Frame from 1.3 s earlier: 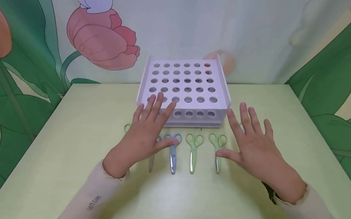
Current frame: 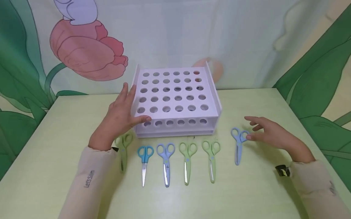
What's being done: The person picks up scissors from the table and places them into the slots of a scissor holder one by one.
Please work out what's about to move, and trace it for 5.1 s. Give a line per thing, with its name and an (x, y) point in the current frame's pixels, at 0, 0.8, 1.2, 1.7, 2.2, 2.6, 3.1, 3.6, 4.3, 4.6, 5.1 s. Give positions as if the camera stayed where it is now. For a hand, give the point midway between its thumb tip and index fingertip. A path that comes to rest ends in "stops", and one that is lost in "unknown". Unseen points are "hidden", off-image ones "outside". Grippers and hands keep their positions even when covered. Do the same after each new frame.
light blue scissors: (239, 144) (240, 143) (239, 143) (243, 133) (257, 120) (259, 118) (256, 104) (236, 88) (208, 99) (206, 103) (205, 105)
right hand: (239, 125) (238, 134) (239, 136) (246, 125) (258, 110) (261, 103) (261, 88) (246, 78) (214, 91) (209, 96) (208, 99)

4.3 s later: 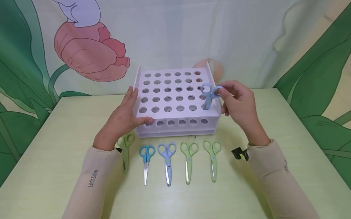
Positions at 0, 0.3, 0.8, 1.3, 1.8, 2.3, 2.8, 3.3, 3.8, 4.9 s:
light blue scissors: (209, 99) (207, 103) (206, 105) stops
light green scissors: (213, 158) (213, 158) (213, 158) (213, 158) (213, 158) (213, 158) (213, 158) (213, 158) (211, 159) (216, 142)
right hand: (215, 90) (210, 96) (209, 99) (211, 97) (225, 91) (226, 112) (218, 135) (213, 144) (214, 147) (221, 130)

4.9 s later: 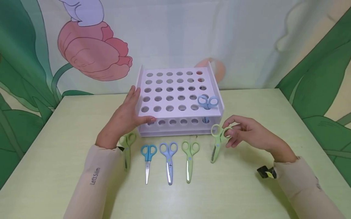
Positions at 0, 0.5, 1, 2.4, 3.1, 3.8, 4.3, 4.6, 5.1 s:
light green scissors: (218, 141) (221, 130) (214, 103) (183, 100) (182, 105) stops
right hand: (223, 130) (222, 118) (220, 93) (187, 97) (184, 101) (186, 99) (191, 101) (197, 111) (199, 130)

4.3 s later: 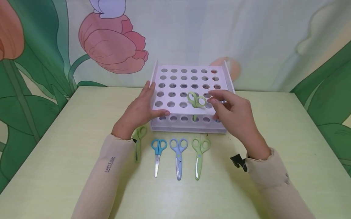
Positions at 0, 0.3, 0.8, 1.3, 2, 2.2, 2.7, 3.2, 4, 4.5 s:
light green scissors: (200, 156) (200, 156) (200, 156) (200, 156) (200, 156) (199, 158) (201, 158) (200, 157) (200, 157) (202, 167)
right hand: (207, 99) (212, 109) (211, 128) (208, 136) (202, 144) (202, 145) (204, 144) (207, 141) (207, 143) (210, 155)

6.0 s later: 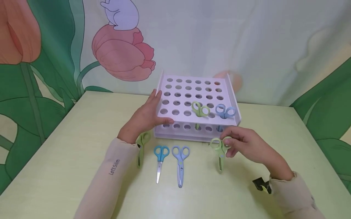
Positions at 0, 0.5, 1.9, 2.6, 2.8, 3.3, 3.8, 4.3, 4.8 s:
light green scissors: (221, 152) (210, 120) (177, 109) stops
right hand: (219, 139) (215, 109) (180, 105) (178, 106) (180, 106) (184, 120) (187, 141) (184, 146) (186, 151)

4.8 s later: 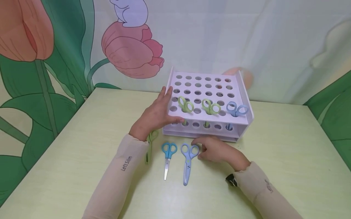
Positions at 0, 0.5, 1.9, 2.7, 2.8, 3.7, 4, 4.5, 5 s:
periwinkle blue scissors: (188, 161) (187, 163) (199, 147) (220, 125) (226, 119) (255, 84) (248, 90) (241, 95) (237, 98)
right hand: (194, 149) (196, 152) (200, 132) (224, 111) (232, 105) (264, 80) (254, 84) (245, 89) (240, 92)

